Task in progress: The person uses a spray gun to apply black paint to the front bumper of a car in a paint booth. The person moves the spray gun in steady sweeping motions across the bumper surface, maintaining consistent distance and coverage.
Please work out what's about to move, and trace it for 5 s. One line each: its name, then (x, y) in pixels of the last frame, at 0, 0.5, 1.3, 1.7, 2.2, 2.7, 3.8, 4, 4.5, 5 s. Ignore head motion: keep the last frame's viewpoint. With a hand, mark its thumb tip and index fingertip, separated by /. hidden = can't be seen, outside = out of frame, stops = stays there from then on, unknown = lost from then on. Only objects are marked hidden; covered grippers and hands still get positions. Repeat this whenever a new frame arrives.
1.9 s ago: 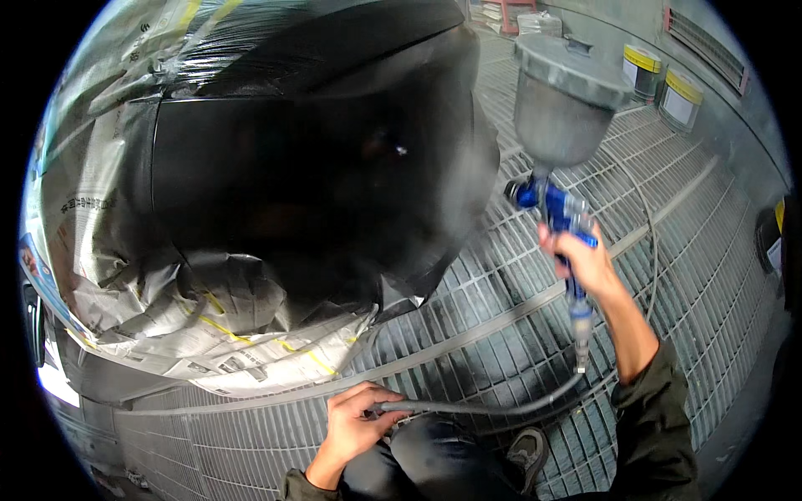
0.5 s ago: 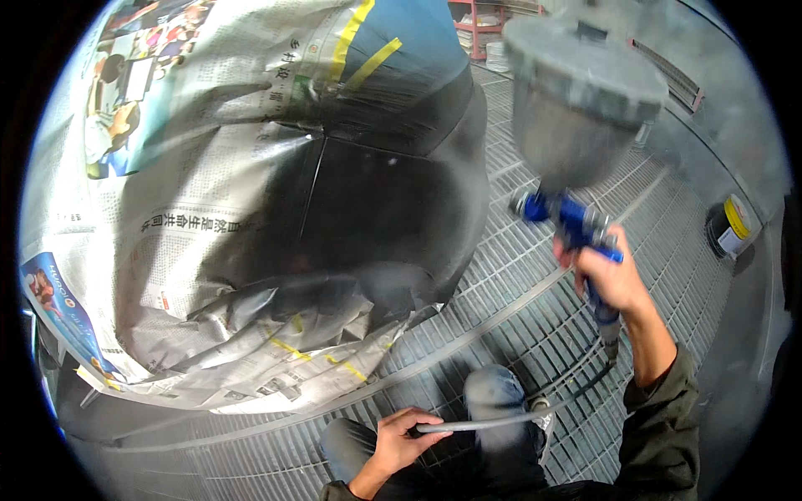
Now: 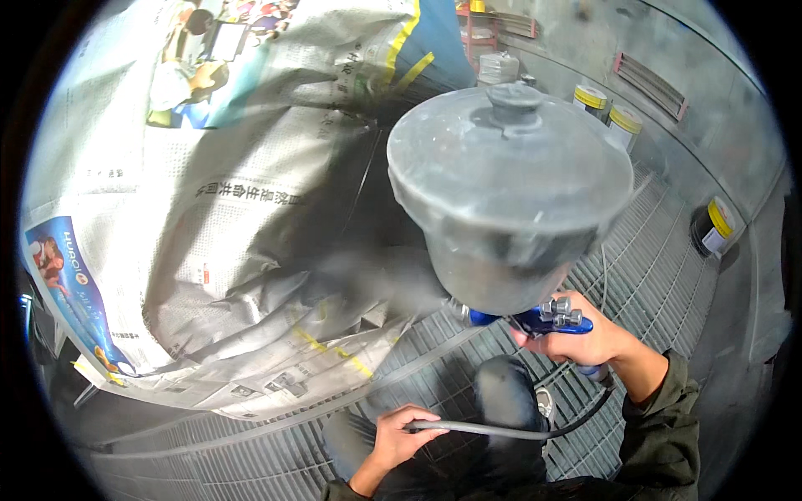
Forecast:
blue spray gun with grey paint cup: (516, 313) (548, 172) (549, 54) (588, 118) (529, 111) (545, 83) (523, 74) (536, 98) (537, 148) (521, 99)
grey air hose: (501, 431) (501, 424) (540, 401) (595, 419) (654, 405) (662, 284) (621, 247) (639, 277) (613, 284) (556, 247)
left hand: (443, 431)/(435, 419) (427, 428)/(419, 418) (456, 420)/(447, 411) (487, 438)/(474, 438) (551, 466)/(553, 483) (656, 342)/(654, 351) (628, 300)/(632, 310) (623, 342)/(638, 344) (593, 330)/(608, 336) (564, 289)/(572, 298)
right hand: (540, 349)/(513, 334) (569, 244)/(560, 227) (584, 86)/(560, 86) (619, 144)/(595, 151) (570, 129)/(561, 136) (570, 98)/(564, 103) (540, 87)/(539, 92) (560, 114)/(553, 115) (561, 162)/(556, 164) (526, 119)/(521, 117)

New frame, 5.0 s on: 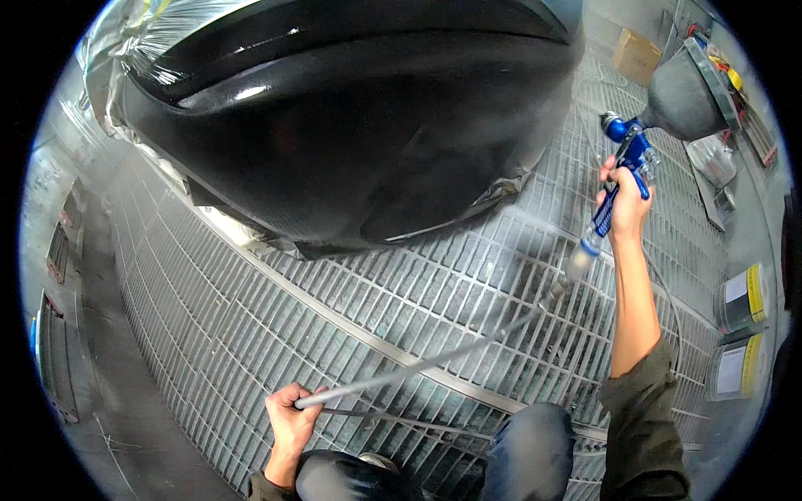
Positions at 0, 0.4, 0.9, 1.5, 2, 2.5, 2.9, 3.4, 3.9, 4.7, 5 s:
blue spray gun with grey paint cup: (634, 130) (493, 210) (367, 252) (556, 196) (368, 291) (563, 218) (431, 275) (427, 293) (526, 250) (395, 328) (406, 324)
grey air hose: (420, 367) (370, 404) (352, 427) (394, 398) (362, 430) (397, 398) (376, 423) (377, 434) (431, 403) (461, 401) (435, 409)
left hand: (321, 392)/(311, 407) (293, 406)/(285, 422) (292, 419)/(278, 436) (317, 414)/(302, 426) (314, 424)/(295, 437) (330, 425)/(317, 428) (324, 429)/(307, 433) (331, 437)/(317, 438) (371, 417)/(362, 413) (449, 372)/(466, 346) (436, 369)/(448, 342)
right hand: (614, 170)/(610, 161) (475, 261)/(471, 251) (375, 295)/(369, 285) (537, 237)/(533, 230) (377, 325)/(374, 323) (541, 248)/(539, 242) (426, 309)/(421, 287) (425, 325)/(422, 318) (517, 278)/(513, 272) (427, 370)/(413, 331) (428, 371)/(419, 359)

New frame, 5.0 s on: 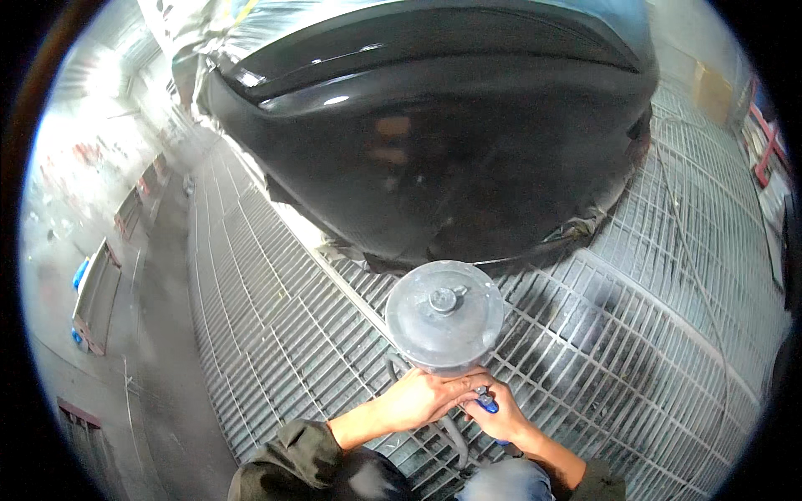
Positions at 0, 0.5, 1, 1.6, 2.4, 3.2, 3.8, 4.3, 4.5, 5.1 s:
blue spray gun with grey paint cup: (454, 351) (417, 351) outside hidden (694, 184) (645, 204) (679, 161) (672, 189) (692, 149) (708, 122)
grey air hose: (456, 441) outside hidden hidden (735, 339) (727, 334) (726, 322) (733, 306) (735, 299) (709, 364)
left hand: (470, 402)/(490, 377) (487, 432)/(434, 443) unknown
right hand: (465, 402)/(459, 388) (446, 434)/(462, 344) outside unknown

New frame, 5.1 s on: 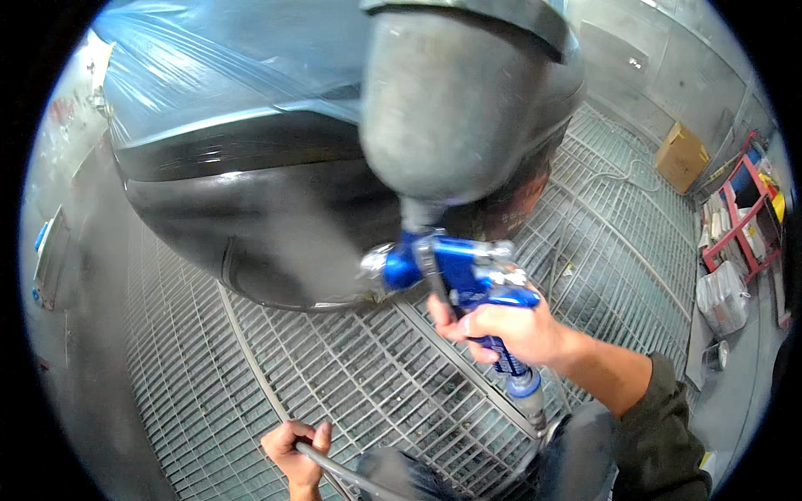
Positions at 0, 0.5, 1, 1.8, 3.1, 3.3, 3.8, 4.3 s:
blue spray gun with grey paint cup: (436, 254) (576, 156) (625, 108) (613, 117) (580, 198) (620, 142) (670, 100) (626, 93)
grey air hose: (363, 483) (517, 450) (616, 341) (602, 258) (599, 334) (630, 343) (729, 275) (726, 233)
left hand: (327, 423)/(310, 440) (421, 405)/(404, 423) (543, 319)/(539, 334) (594, 286)/(595, 280) (559, 351)/(547, 351) (570, 362)/(562, 382) (694, 295)/(709, 305) (717, 244)/(729, 246)
right hand: (460, 324)/(440, 316) (595, 209)/(579, 206) (634, 136)/(624, 134) (607, 129)/(604, 128) (587, 222)/(566, 201) (633, 169)/(615, 157) (681, 114)/(671, 113) (651, 109)/(622, 98)

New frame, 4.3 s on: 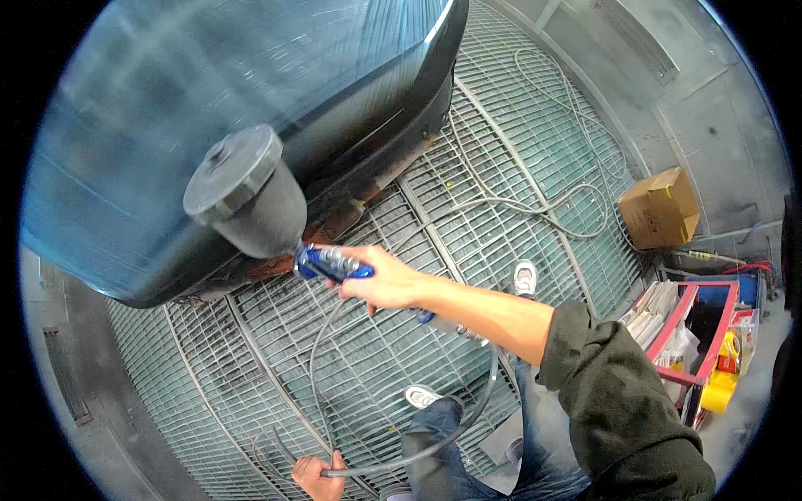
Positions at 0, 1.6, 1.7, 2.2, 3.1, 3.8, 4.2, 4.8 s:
blue spray gun with grey paint cup: (305, 256) (450, 144) (442, 192) (509, 90) (421, 189) (497, 119) (418, 199) (485, 117)
grey air hose: (426, 453) (491, 290) (482, 288) (477, 255) (471, 286) (466, 264) (472, 283) (487, 244)
left hand: (336, 455)/(325, 471) (432, 286)/(425, 297) (430, 288)/(423, 297) (445, 288)/(445, 286) (445, 300)/(441, 307) (439, 296)/(435, 299) (441, 293)/(436, 296) (451, 251)/(447, 254)
right hand: (345, 294)/(315, 249) (478, 179)/(465, 155) (461, 203)/(436, 177) (505, 109)/(498, 105) (433, 204)/(421, 194) (492, 138)/(490, 137) (434, 214)/(426, 214) (491, 136)/(485, 135)

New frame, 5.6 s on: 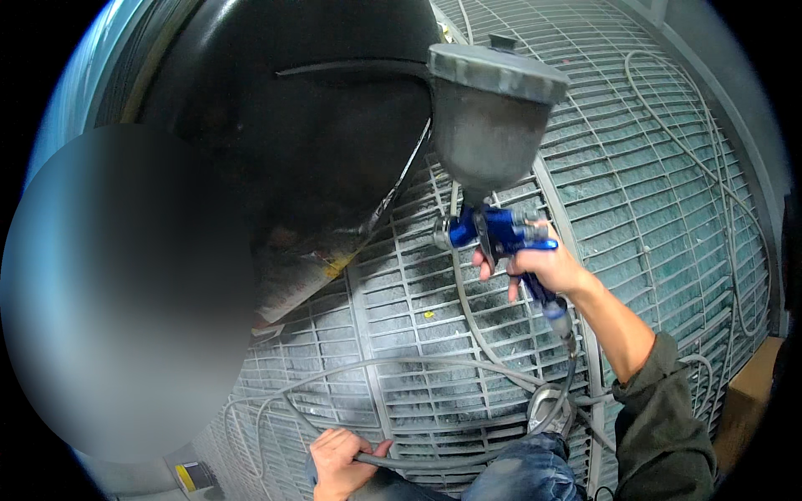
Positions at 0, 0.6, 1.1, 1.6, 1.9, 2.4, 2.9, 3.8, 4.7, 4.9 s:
blue spray gun with grey paint cup: (482, 223) (531, 189) (519, 128) (483, 137) (420, 254) (394, 185) (525, 117) outside hidden hidden
grey air hose: (464, 462) (445, 453) (459, 429) (486, 437) (471, 454) (389, 455) (404, 430) (473, 457) hidden hidden
left hand: (387, 446)/(364, 454) (347, 435)/(327, 451) (371, 437)/(356, 449) (386, 435)/(362, 453) (384, 449)/(362, 466) (319, 459)/(306, 481) (324, 449)/(312, 469) (334, 419)/(309, 436) outside outside
right hand: (512, 265)/(481, 244) (531, 232)/(515, 216) (521, 158)/(514, 159) (507, 191)/(500, 185) (460, 286)/(444, 291) (390, 236)/(376, 215) (508, 156)/(502, 147) (467, 35)/(437, 28) unknown

